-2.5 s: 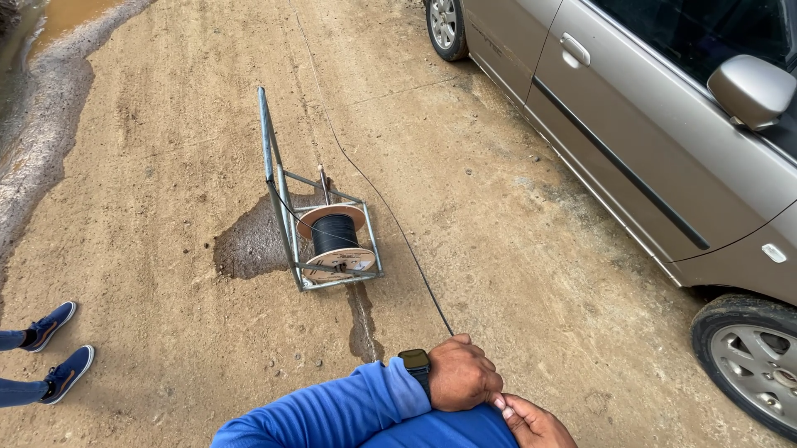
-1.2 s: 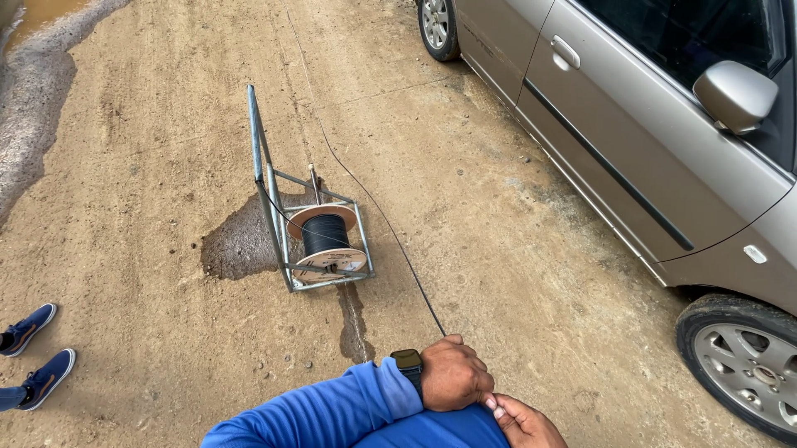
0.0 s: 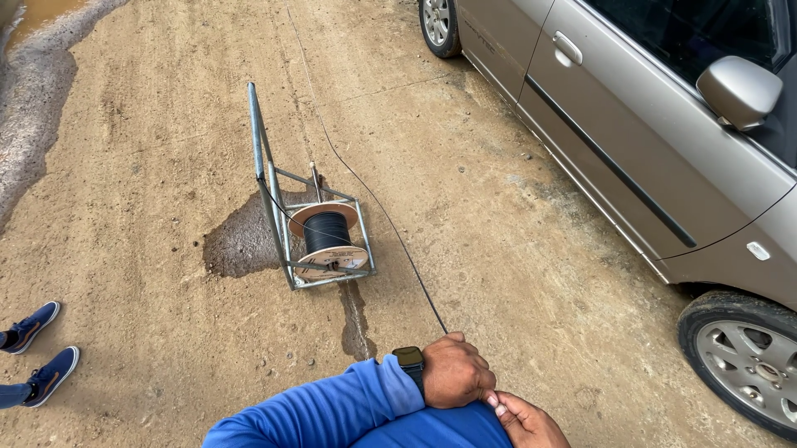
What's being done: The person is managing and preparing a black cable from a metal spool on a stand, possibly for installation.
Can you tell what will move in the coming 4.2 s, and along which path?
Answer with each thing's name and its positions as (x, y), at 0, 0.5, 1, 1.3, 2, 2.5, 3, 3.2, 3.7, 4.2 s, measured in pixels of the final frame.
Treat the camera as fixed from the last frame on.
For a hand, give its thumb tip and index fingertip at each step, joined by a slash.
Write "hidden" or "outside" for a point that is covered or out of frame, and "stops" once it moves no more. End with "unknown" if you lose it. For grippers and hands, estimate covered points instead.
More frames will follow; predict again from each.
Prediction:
black cable: (427, 294) (428, 295) (428, 294) (428, 295) (430, 295) (432, 296) (451, 302) (469, 300) (595, 233) outside
left hand: (491, 407)/(483, 393) (492, 407)/(483, 394) (492, 407)/(481, 393) (492, 408)/(481, 394) (494, 410)/(484, 396) (495, 411)/(487, 397) (507, 417)/(501, 405) (526, 418)/(522, 406) (692, 335)/(674, 318) outside
right hand: (495, 406)/(488, 395) (496, 408)/(489, 395) (496, 407)/(489, 396) (496, 408)/(489, 396) (498, 409)/(491, 397) (500, 411)/(492, 402) (511, 420)/(503, 413) (532, 427)/(525, 414) (746, 427)/(734, 383) outside

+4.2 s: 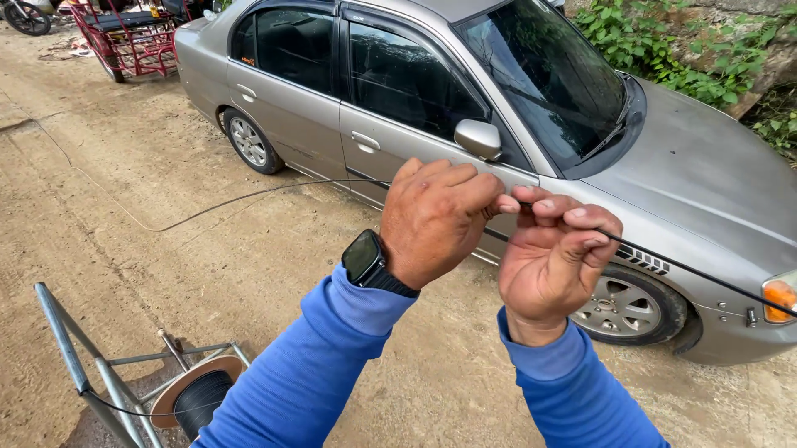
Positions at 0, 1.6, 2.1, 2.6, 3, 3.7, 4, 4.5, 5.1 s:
black cable: (521, 204) (480, 201) (406, 149) (431, 151) (431, 127) (383, 143) (388, 137) (382, 164) (358, 180)
left hand: (507, 201)/(488, 207) (419, 153)/(410, 152) (480, 158)/(460, 165) (498, 162)/(499, 168) (402, 124)/(391, 130) (358, 136)/(349, 133) (367, 136)/(359, 135) (366, 164)/(361, 162) (341, 181)/(340, 177)
right hand: (595, 238)/(570, 217) (469, 190)/(444, 192) unknown

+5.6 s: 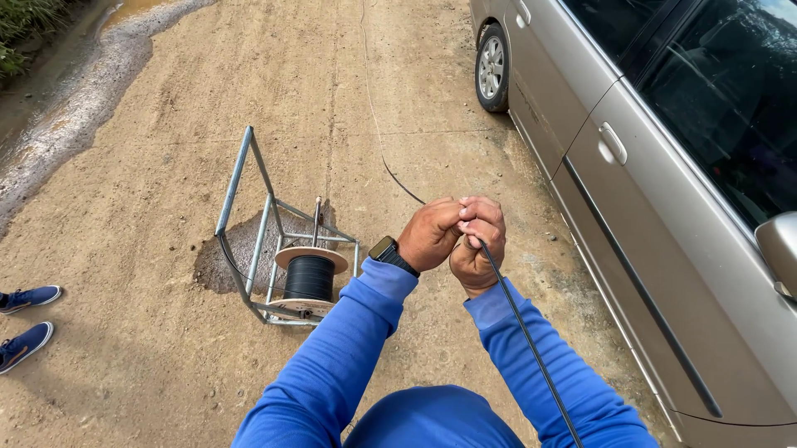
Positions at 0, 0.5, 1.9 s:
black cable: (481, 244) (454, 279) (442, 298)
left hand: (472, 224)/(468, 221) (443, 259)/(444, 256) (437, 283)/(438, 277)
right hand: (467, 233)/(467, 225) (438, 265)/(439, 260) (428, 284)/(430, 282)

